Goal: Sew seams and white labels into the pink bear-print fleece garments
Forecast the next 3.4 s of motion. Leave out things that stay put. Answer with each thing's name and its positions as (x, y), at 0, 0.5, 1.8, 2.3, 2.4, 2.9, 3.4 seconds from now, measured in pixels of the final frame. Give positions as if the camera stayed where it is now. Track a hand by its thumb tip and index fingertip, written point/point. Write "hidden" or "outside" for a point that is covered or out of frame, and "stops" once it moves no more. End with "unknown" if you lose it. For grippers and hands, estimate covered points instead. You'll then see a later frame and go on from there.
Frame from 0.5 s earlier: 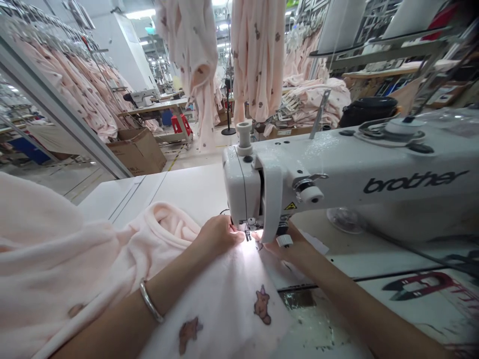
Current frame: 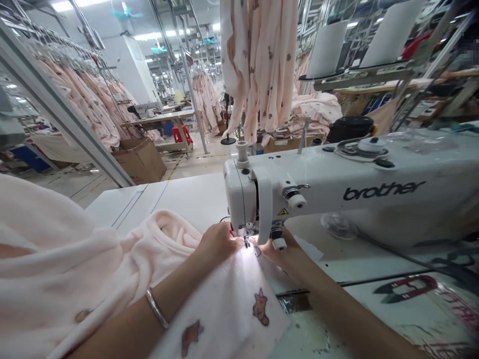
pink bear-print fleece garment: (135, 274) (111, 282) (92, 302) (97, 301) (100, 299) (106, 293) (109, 294)
left hand: (241, 241)/(240, 243) (237, 244)/(236, 245) (256, 253)/(255, 249) (251, 291)/(252, 295) (251, 296)/(252, 303) (249, 279)/(247, 286) (249, 278)/(253, 286)

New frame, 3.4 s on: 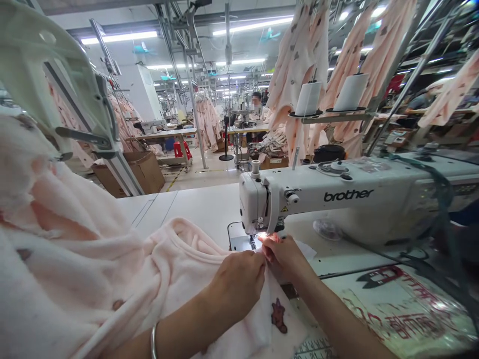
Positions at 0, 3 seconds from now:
pink bear-print fleece garment: (146, 277) (169, 271)
left hand: (260, 265)/(262, 273) (252, 251)/(258, 250)
right hand: (258, 234)/(267, 245) (262, 243)/(265, 244)

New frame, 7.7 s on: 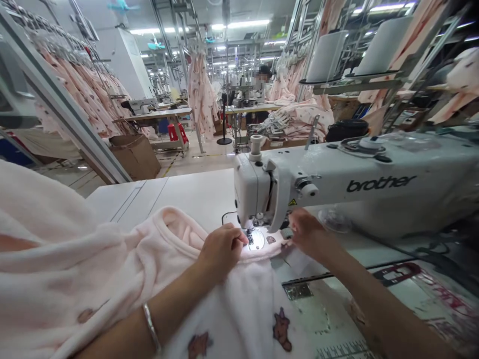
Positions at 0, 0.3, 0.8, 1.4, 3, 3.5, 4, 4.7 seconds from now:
pink bear-print fleece garment: (138, 274) (149, 270) (161, 267) (165, 269) (148, 260) (147, 262) (142, 268) (144, 265)
left hand: (236, 241)/(245, 247) (255, 274)/(247, 265) (261, 273)/(256, 266) (266, 266)/(257, 271) (247, 240)/(248, 243) unknown
right hand: (277, 222)/(276, 223) (275, 265)/(270, 266) (279, 268)/(280, 265) (280, 267)/(277, 261) unknown

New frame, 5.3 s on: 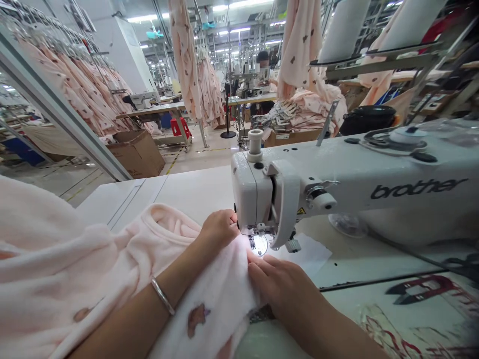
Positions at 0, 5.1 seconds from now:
pink bear-print fleece garment: (135, 269) (144, 354)
left hand: (235, 225)/(235, 229) outside
right hand: (266, 280)/(256, 286) outside

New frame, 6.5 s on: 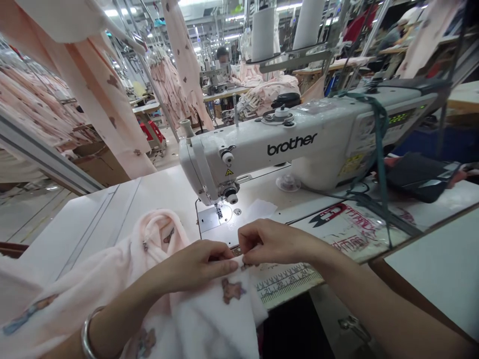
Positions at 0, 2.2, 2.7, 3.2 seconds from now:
pink bear-print fleece garment: (142, 294) (143, 255) (141, 260) (138, 264)
left hand: (238, 266)/(231, 277) (214, 217)/(214, 222) unknown

